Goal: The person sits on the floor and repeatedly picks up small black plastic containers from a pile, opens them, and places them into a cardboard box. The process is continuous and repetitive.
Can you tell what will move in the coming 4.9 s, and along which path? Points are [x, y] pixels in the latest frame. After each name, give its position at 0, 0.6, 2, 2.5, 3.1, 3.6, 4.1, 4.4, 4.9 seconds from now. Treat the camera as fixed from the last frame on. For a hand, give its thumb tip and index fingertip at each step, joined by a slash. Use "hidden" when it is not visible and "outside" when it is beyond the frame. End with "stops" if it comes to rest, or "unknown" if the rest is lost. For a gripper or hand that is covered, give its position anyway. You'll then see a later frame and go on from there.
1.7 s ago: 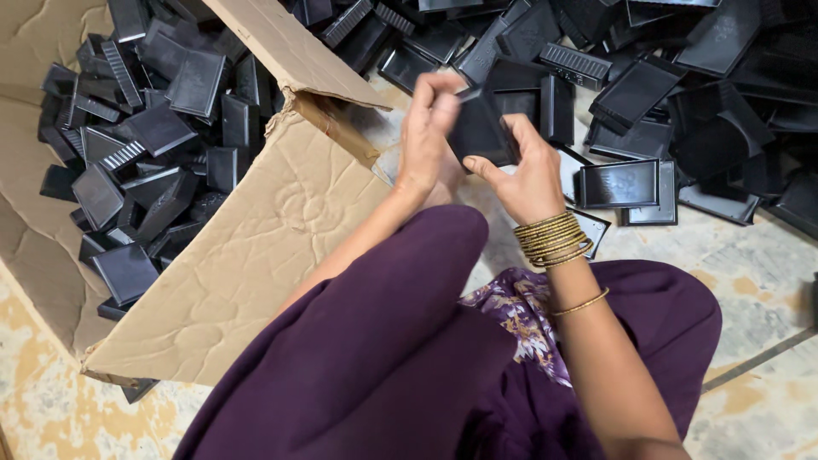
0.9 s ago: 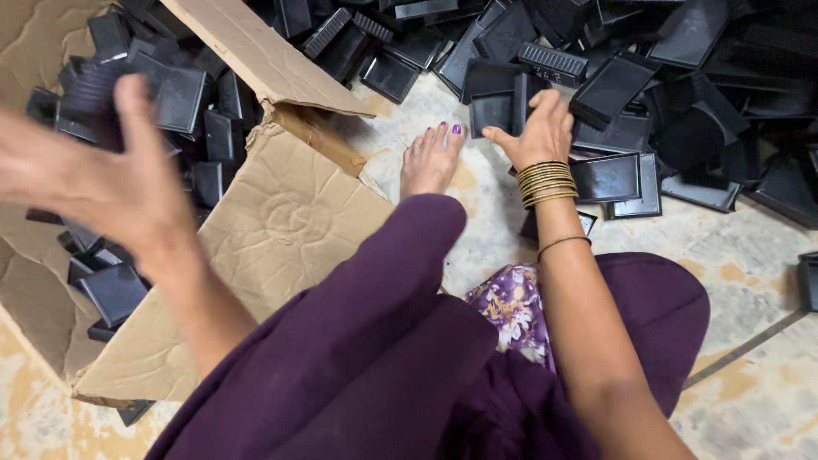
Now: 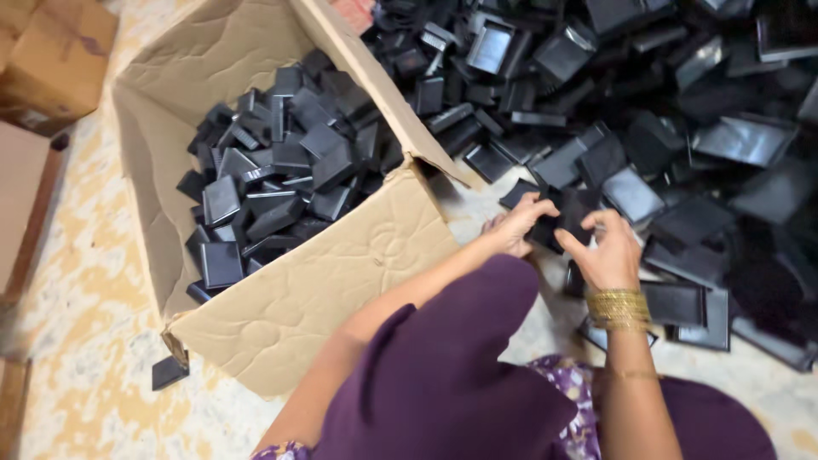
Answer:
black plastic case base: [544, 227] [539, 224] [526, 221] hidden hidden hidden hidden hidden hidden
black plastic case lid: [578, 212] [553, 222] [527, 218] [418, 193] [293, 165] stops
black plastic case base: hidden hidden hidden hidden hidden [605, 158] [547, 200] [548, 216] [548, 212]
black plastic case lid: [631, 194] [631, 194] [631, 194] [630, 191] [613, 219] [623, 236] [614, 249] [583, 216] [573, 215]
left hand: [555, 202]/[555, 193] [546, 188]/[570, 184] [535, 200]/[522, 193] [365, 139]/[318, 105] [585, 217]/[600, 186] [594, 158]/[606, 143] [531, 176]/[561, 176] [540, 183]/[566, 182] [538, 185]/[563, 177]
right hand: [556, 233]/[591, 223] [540, 245]/[579, 197] [526, 255]/[535, 235] [600, 227]/[627, 206] [608, 244]/[649, 218] [628, 241]/[647, 218] [603, 268]/[635, 239] [608, 223]/[623, 212] [565, 222]/[605, 191]

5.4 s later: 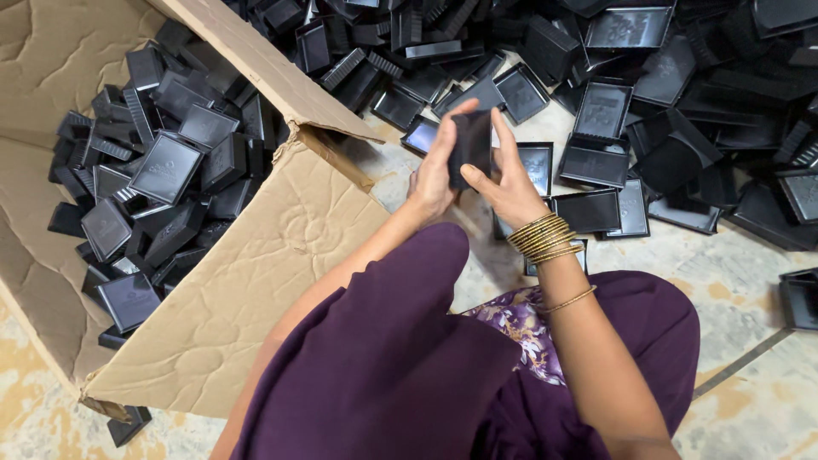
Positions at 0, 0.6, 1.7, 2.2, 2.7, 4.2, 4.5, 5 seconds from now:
black plastic case base: [469, 148] [454, 156] hidden hidden hidden hidden hidden hidden
ribbed black case base: hidden hidden [428, 145] [435, 155] [447, 152] hidden [200, 131] [200, 131]
black plastic case lid: hidden hidden [468, 157] [451, 145] [457, 146] hidden [200, 129] [200, 129]
black plastic case base: hidden hidden hidden hidden hidden hidden [593, 136] [449, 166]
left hand: [446, 121]/[471, 102] [444, 131]/[438, 141] [393, 125]/[418, 112] [411, 126]/[435, 105] [417, 129]/[439, 104] [317, 94]/[245, 50] [491, 118]/[504, 116] [429, 121]/[465, 127]
right hand: [461, 166]/[492, 108] [465, 180]/[474, 157] [460, 171]/[478, 149] [447, 175]/[470, 118] [442, 175]/[467, 125] [625, 158]/[651, 140] [624, 127]/[628, 126] [516, 157]/[522, 138]

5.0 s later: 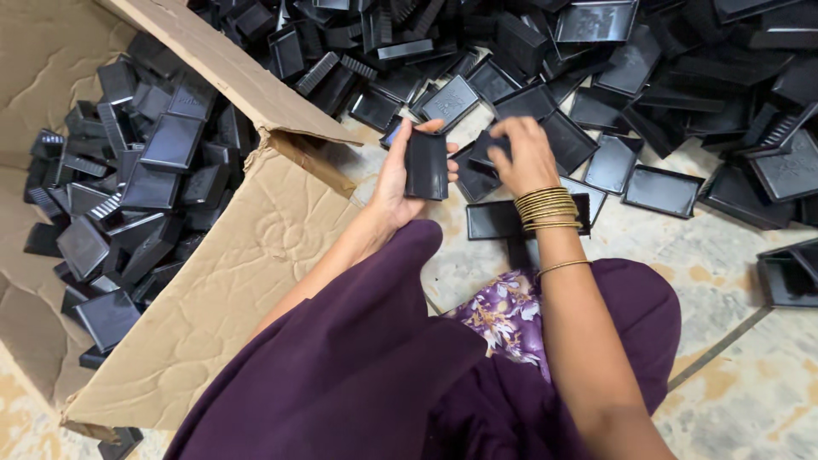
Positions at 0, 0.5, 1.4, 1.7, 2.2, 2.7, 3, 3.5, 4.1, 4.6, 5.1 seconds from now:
black plastic case base: [426, 165] [431, 191] [429, 169] [435, 165] [436, 163] [426, 164] [447, 127] hidden hidden hidden hidden
black plastic case lid: [492, 151] [513, 116] [456, 151] [448, 156] [448, 157] [440, 160] [494, 127] [784, 137] hidden hidden hidden
black plastic case lid: hidden hidden hidden hidden hidden hidden hidden hidden hidden [562, 121] [526, 135]
left hand: [403, 121]/[440, 124] [423, 129]/[442, 136] [417, 122]/[453, 115] [425, 126]/[451, 111] [429, 129]/[446, 111] [412, 130]/[434, 109] [414, 99]/[390, 75] [300, 222]/[412, 237] outside/[44, 372] [244, 178]/[270, 172] [451, 141]/[468, 123]
right hand: [493, 152]/[497, 133] [534, 123]/[546, 104] [462, 146]/[463, 126] [442, 169]/[451, 140] [443, 165]/[467, 118] [425, 179]/[457, 120] [489, 134]/[519, 103] [722, 167]/outside [733, 195]/[776, 165] [560, 149]/[578, 111] [518, 169]/[548, 143]

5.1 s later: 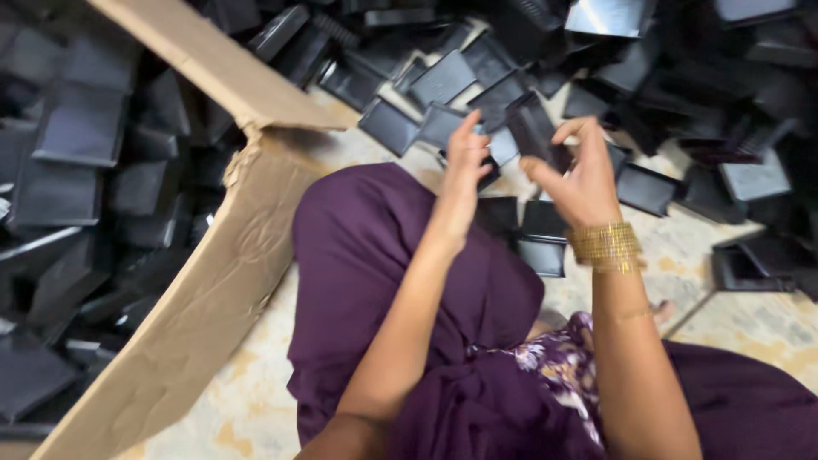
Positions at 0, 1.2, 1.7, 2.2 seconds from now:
black plastic case lid: [537, 133] [499, 157] [474, 153] [465, 191]
ribbed black case base: hidden [469, 169] [463, 158] [460, 192]
left hand: [465, 138]/[475, 116] [448, 129]/[483, 108] [425, 132]/[459, 106] [401, 140]/[429, 160]
right hand: [525, 169]/[559, 144] [484, 193]/[519, 128] [472, 193]/[504, 131] [466, 212]/[481, 185]

